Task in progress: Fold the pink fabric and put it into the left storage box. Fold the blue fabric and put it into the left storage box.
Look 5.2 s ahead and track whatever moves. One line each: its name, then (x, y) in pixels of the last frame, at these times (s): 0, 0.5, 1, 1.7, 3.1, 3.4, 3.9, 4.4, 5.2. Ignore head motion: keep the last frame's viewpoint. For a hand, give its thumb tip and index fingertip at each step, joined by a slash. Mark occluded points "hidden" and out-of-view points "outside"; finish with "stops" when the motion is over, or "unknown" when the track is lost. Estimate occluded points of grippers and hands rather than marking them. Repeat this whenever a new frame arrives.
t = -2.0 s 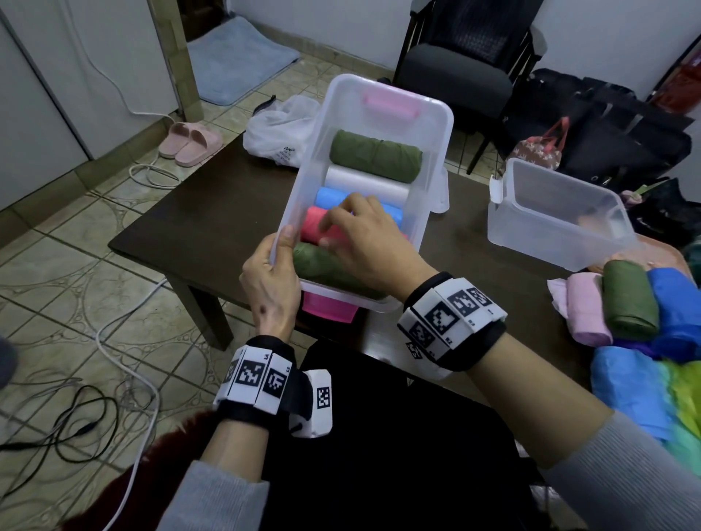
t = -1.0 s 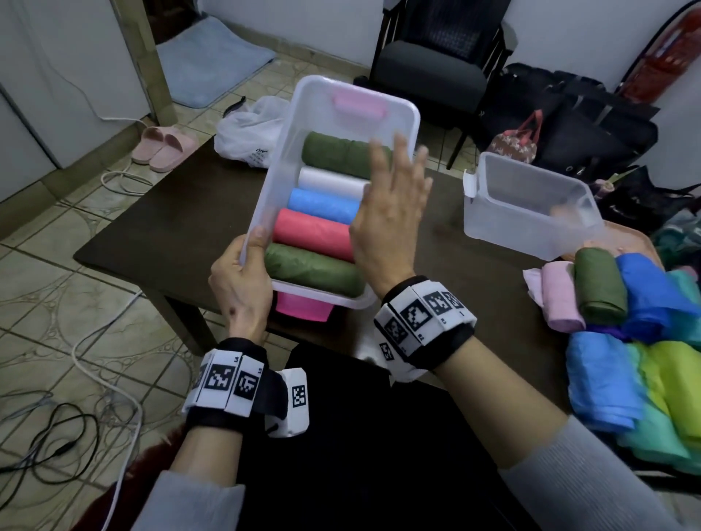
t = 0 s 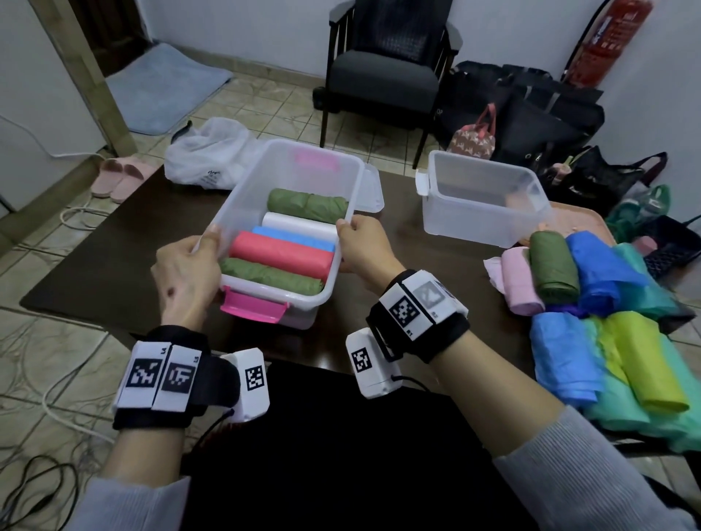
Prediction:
large clear storage box with pink latches: (289, 230) (288, 239) (269, 236) stops
light blue fabric roll: (566, 358) (566, 358) (566, 358) (509, 347) (447, 304) (430, 302) (435, 294) (445, 331) (470, 265)
left hand: (212, 219)/(219, 250) (216, 233)/(226, 264) (359, 231)/(359, 206) (438, 334)/(427, 303) (424, 291)/(435, 290) (417, 276)/(420, 282) (443, 254)/(429, 268) (438, 337)/(409, 313) (481, 270)/(422, 261)
right hand: (331, 218)/(328, 233) (335, 227)/(333, 245) (411, 255)/(411, 242) (498, 326)/(544, 317) (483, 318)/(478, 309) (464, 323)/(434, 299) (465, 314)/(457, 292) (449, 301)/(446, 313) (468, 287)/(487, 258)

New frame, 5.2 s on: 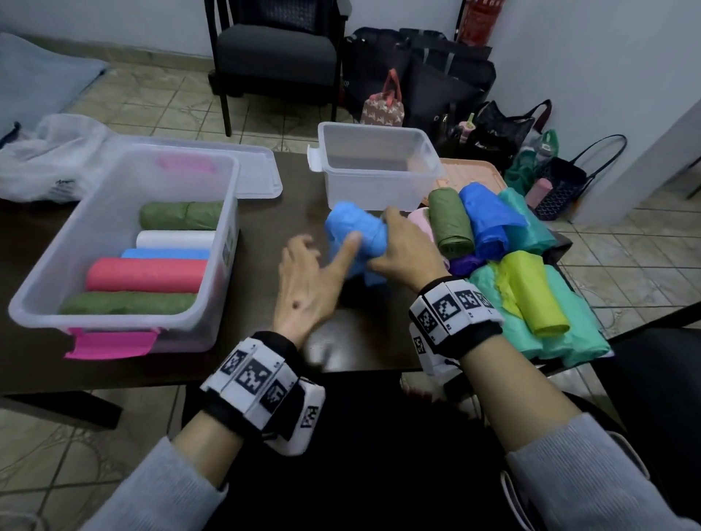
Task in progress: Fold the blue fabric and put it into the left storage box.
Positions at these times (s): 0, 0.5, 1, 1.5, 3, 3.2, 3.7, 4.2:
light blue fabric roll: (357, 237) (343, 270) (341, 273) (335, 290) (337, 266) (340, 265) (341, 282) (340, 282)
left hand: (365, 240)/(316, 241) (338, 275)/(343, 266) (328, 216)/(318, 208) (351, 287)/(353, 269) (330, 318)/(336, 280) (329, 314)/(335, 286) (340, 328)/(337, 290) (329, 304)/(325, 288)
right hand: (367, 258)/(381, 225) (364, 303)/(344, 270) (345, 340)/(336, 302) (348, 338)/(334, 313) (345, 273)/(344, 278) (350, 301)/(346, 292) (344, 316)/(343, 290) (340, 314)/(333, 278)

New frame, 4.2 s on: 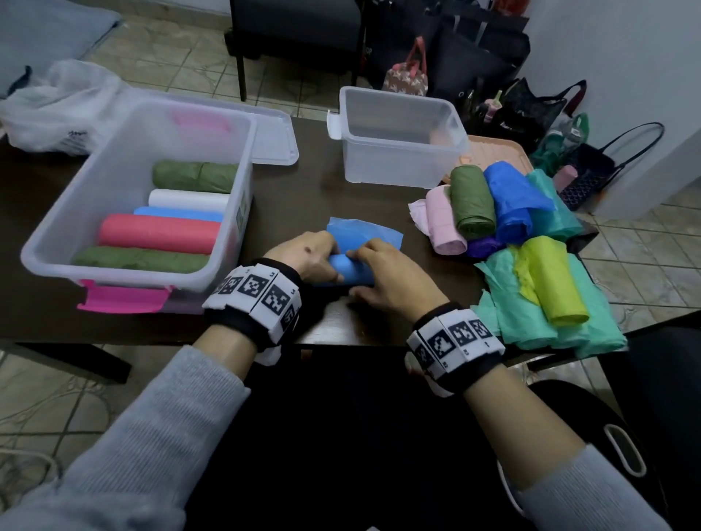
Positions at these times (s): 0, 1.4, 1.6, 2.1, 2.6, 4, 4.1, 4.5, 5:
large clear storage box with pink latches: (153, 204) (153, 204) (153, 204) (163, 211) (139, 199) (116, 196) (116, 196) (147, 202) (149, 201)
light blue fabric roll: (354, 255) (345, 258) (313, 198) (149, 117) (159, 197) (129, 204) (167, 205) stops
left hand: (341, 277)/(337, 261) (339, 215)/(331, 187) (180, 132)/(168, 102) (50, 202)/(84, 232) (16, 222)/(56, 235) (17, 216)/(58, 228) (19, 214)/(58, 225) (47, 203)/(77, 223) (56, 173)/(15, 144)
right hand: (352, 288)/(347, 251) (340, 261)/(353, 250) (306, 194)/(318, 191) (156, 137)/(170, 98) (140, 198)/(168, 184) (102, 229)/(109, 185) (106, 194)/(99, 154) (233, 201)/(247, 167) (371, 187)/(384, 164)

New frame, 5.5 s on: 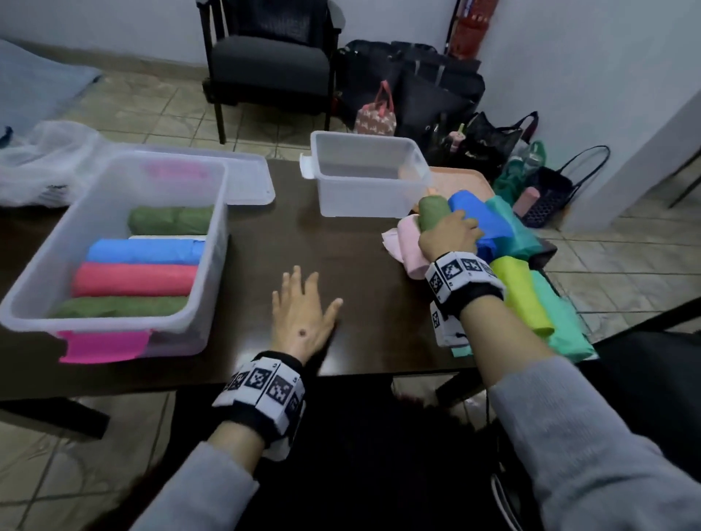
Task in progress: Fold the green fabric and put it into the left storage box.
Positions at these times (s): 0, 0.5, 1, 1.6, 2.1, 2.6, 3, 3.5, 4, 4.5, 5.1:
olive green fabric roll: (435, 216) (429, 221) (398, 214) (344, 260) (340, 275) (331, 299) (331, 306) (329, 279) (322, 295) (322, 300) (324, 309)
left hand: (335, 296)/(312, 269) (320, 303)/(307, 276) (320, 302)/(307, 275) (319, 302)/(306, 276) (318, 301)/(308, 280) (310, 265)/(295, 278) (326, 301)/(320, 296) (314, 235)/(304, 223) (331, 290)/(333, 271) (339, 301)/(336, 266) (339, 298)/(333, 256)
right hand: (437, 232)/(458, 220) (416, 249)/(447, 231) (398, 206)/(410, 213) (333, 273)/(367, 265) (360, 284)/(340, 262) (339, 315)/(333, 285) (322, 343)/(327, 303) (334, 341)/(320, 299) (331, 350)/(320, 314) (328, 363)/(313, 336) (324, 382)/(326, 341)

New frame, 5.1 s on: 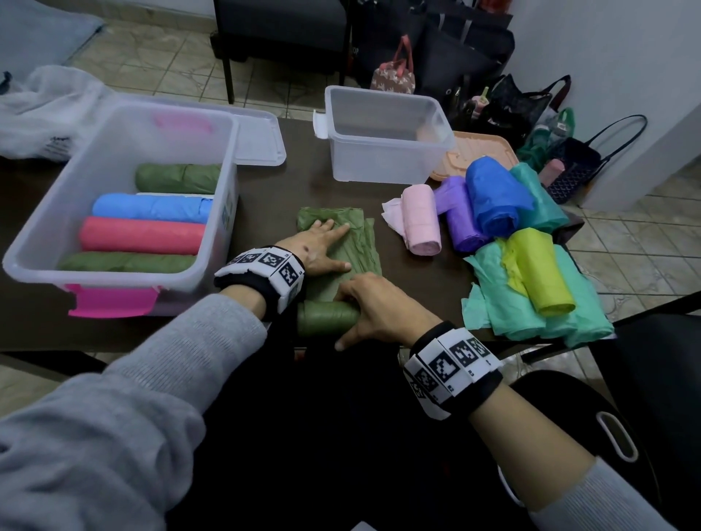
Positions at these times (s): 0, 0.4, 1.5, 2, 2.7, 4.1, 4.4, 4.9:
olive green fabric roll: (335, 276) (336, 268) (335, 246) (332, 260) (335, 261) (323, 226) (244, 156) (135, 127)
left hand: (350, 265)/(346, 222) (336, 248)/(332, 224) (338, 294)/(335, 253) (315, 302)/(324, 265) (313, 299)/(317, 253) (319, 211)/(312, 182) (71, 172)/(50, 172) (32, 201)/(62, 233)
right hand: (334, 348)/(336, 307) (333, 314)/(344, 288) (337, 291)/(341, 251) (337, 297)/(337, 257) (334, 279)/(328, 248) (315, 246)/(323, 224) (230, 157)/(248, 150) (137, 148)/(160, 123)

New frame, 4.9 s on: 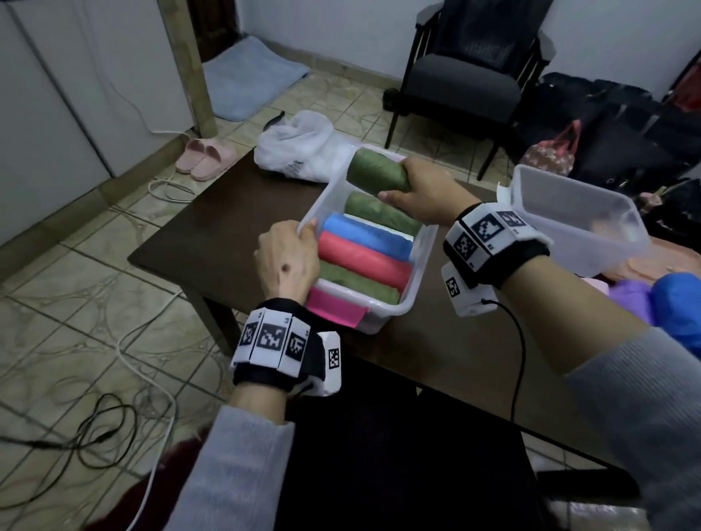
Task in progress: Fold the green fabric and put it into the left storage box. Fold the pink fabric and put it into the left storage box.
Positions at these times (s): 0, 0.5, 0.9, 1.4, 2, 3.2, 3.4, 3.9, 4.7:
olive green fabric roll: (381, 175) (365, 205) (365, 205) (382, 217) stops
pale pink fabric roll: (597, 286) (597, 286) (597, 286) (597, 286) (597, 286) (524, 341) (525, 346) (523, 317) (520, 312)
left hand: (312, 215)/(311, 240) (301, 223)/(303, 253) (304, 221)/(306, 253) (314, 212)/(314, 241) (324, 208)/(310, 192) (488, 313)/(476, 304) (506, 334)/(490, 325) (509, 248)/(501, 249) (503, 261)/(498, 253)
right hand: (380, 192)/(397, 175) (366, 199)/(374, 190) (369, 194)/(361, 187) (428, 222)/(448, 189) (461, 232)/(467, 223) (535, 350)/(519, 317) (536, 368)/(523, 338) (501, 385)/(492, 348) (498, 390)/(485, 355)

